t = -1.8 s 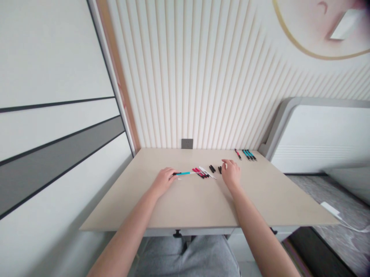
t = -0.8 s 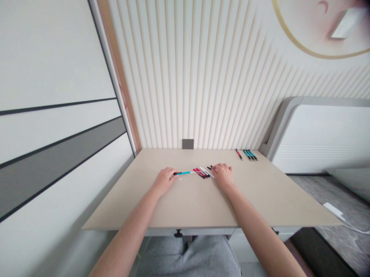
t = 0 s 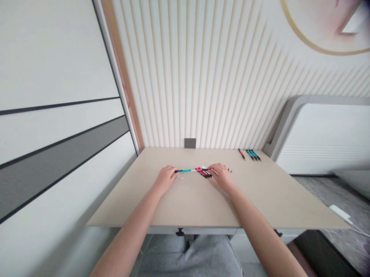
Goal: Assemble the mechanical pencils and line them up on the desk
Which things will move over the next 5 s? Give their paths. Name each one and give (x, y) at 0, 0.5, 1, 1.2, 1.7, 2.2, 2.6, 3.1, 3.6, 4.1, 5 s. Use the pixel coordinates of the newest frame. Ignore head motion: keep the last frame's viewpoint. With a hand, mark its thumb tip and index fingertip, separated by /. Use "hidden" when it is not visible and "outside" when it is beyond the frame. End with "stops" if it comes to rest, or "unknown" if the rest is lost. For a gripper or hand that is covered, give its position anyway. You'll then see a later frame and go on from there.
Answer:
black pencil grip section: (206, 169) (200, 174) stops
right hand: (209, 171)/(208, 171) (202, 174)/(200, 174) (202, 175)/(200, 170) (202, 175)/(201, 172) (202, 175)/(199, 173) (203, 174)/(200, 179) (204, 173)/(206, 183) (203, 175)/(203, 180) (202, 176)/(201, 179) (202, 177)/(200, 176) (228, 168)/(226, 169)

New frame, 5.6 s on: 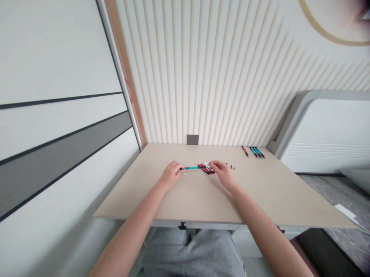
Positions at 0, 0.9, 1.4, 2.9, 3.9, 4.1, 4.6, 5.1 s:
black pencil grip section: (201, 168) (202, 171) (203, 170) (204, 168) (196, 177) (196, 176) (198, 172) (202, 170)
left hand: (185, 170)/(185, 170) (185, 172)/(186, 171) (186, 171)/(186, 171) (182, 165)/(185, 164) (181, 163)/(181, 160) (182, 164)/(182, 159) (181, 164)/(180, 163) (186, 171)/(188, 170)
right hand: (211, 165)/(209, 164) (209, 167)/(207, 176) (208, 170)/(208, 175) (209, 166)/(207, 176) (199, 180)/(200, 186) (199, 180)/(202, 187) (202, 174)/(203, 182) (209, 165)/(207, 174)

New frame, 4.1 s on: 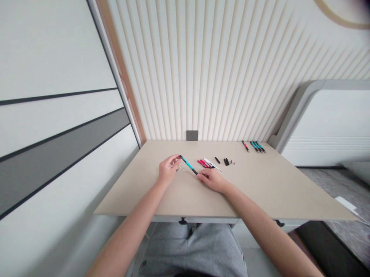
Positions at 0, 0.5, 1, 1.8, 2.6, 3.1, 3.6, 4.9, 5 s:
teal mechanical pencil barrel: (188, 164) (188, 163) (191, 166) stops
black pencil grip section: (195, 172) (197, 168) (201, 166) (201, 167) (203, 168) (201, 172) (201, 169) (205, 170) (204, 171)
left hand: (181, 160)/(180, 156) (180, 160)/(179, 159) (185, 168)/(187, 166) stops
right hand: (198, 176)/(201, 183) (201, 170)/(202, 178) (208, 161)/(206, 170) (205, 166)/(206, 174) (207, 166)/(206, 173) (204, 169)/(201, 177) (203, 167)/(201, 171) (200, 173)/(200, 169) (200, 173)/(199, 172)

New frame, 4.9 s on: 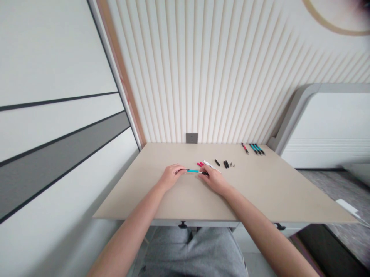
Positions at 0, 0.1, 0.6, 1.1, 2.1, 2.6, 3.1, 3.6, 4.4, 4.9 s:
teal mechanical pencil barrel: (191, 171) (192, 171) (192, 171) hidden hidden hidden hidden (193, 177) (178, 162) (185, 167)
left hand: (186, 171)/(188, 171) (186, 171)/(188, 171) (185, 172)/(187, 170) (190, 176)/(196, 173) (186, 175)/(191, 173) (186, 175)/(190, 173) (187, 175)/(192, 173) (194, 180)/(193, 177) (178, 160)/(180, 159) (187, 170)/(188, 167)
right hand: (200, 175)/(200, 172) (200, 176)/(199, 174) (202, 173)/(198, 172) (199, 174)/(199, 170) (203, 172)/(201, 167) (205, 170)/(203, 168) (202, 173)/(200, 172) (199, 179)/(196, 178) (206, 176)/(205, 179) (206, 176)/(205, 179)

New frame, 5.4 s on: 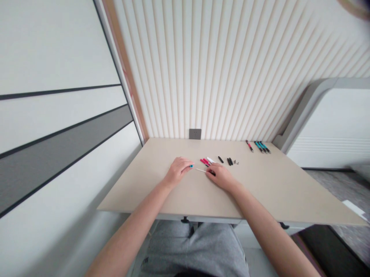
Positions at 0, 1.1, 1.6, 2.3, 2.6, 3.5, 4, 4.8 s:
teal mechanical pencil barrel: (190, 166) (199, 168) (201, 169) (199, 167) (197, 166) (191, 164) (182, 156) (193, 170)
left hand: (192, 167)/(194, 165) (191, 166)/(191, 163) (178, 165)/(181, 164) (186, 168)/(187, 169) (192, 168)/(192, 168) (192, 165)/(194, 164) (181, 155)/(185, 156) (192, 172)/(192, 171)
right hand: (208, 173)/(208, 175) (204, 167)/(202, 167) (206, 167)/(206, 169) (205, 166)/(203, 166) (205, 166)/(202, 165) (195, 176)/(193, 176) (207, 172)/(206, 174) (206, 172)/(204, 173)

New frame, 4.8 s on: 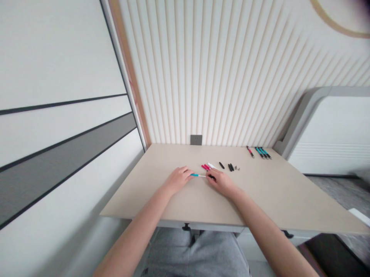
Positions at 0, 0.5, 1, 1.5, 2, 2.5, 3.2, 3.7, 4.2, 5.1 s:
teal mechanical pencil barrel: (194, 175) (197, 179) (196, 176) (196, 175) (197, 175) (198, 172) (197, 171) stops
black pencil grip section: (212, 178) (206, 180) (205, 175) (204, 175) (205, 175) (207, 173) (207, 172) (205, 168) (207, 170) (206, 171)
left hand: (193, 178)/(194, 176) (197, 181)/(196, 180) (196, 179)/(195, 178) (196, 178)/(195, 177) (196, 177)/(195, 176) (192, 175)/(192, 174) (190, 173)/(191, 171) (185, 168)/(187, 168) stops
right hand: (208, 178)/(206, 179) (204, 180)/(199, 172) (204, 177)/(202, 172) (205, 176)/(202, 176) (203, 177)/(203, 177) (209, 170)/(210, 180) (209, 172)/(211, 179) (218, 171)/(213, 164) (213, 169)/(211, 172) (217, 163)/(216, 162)

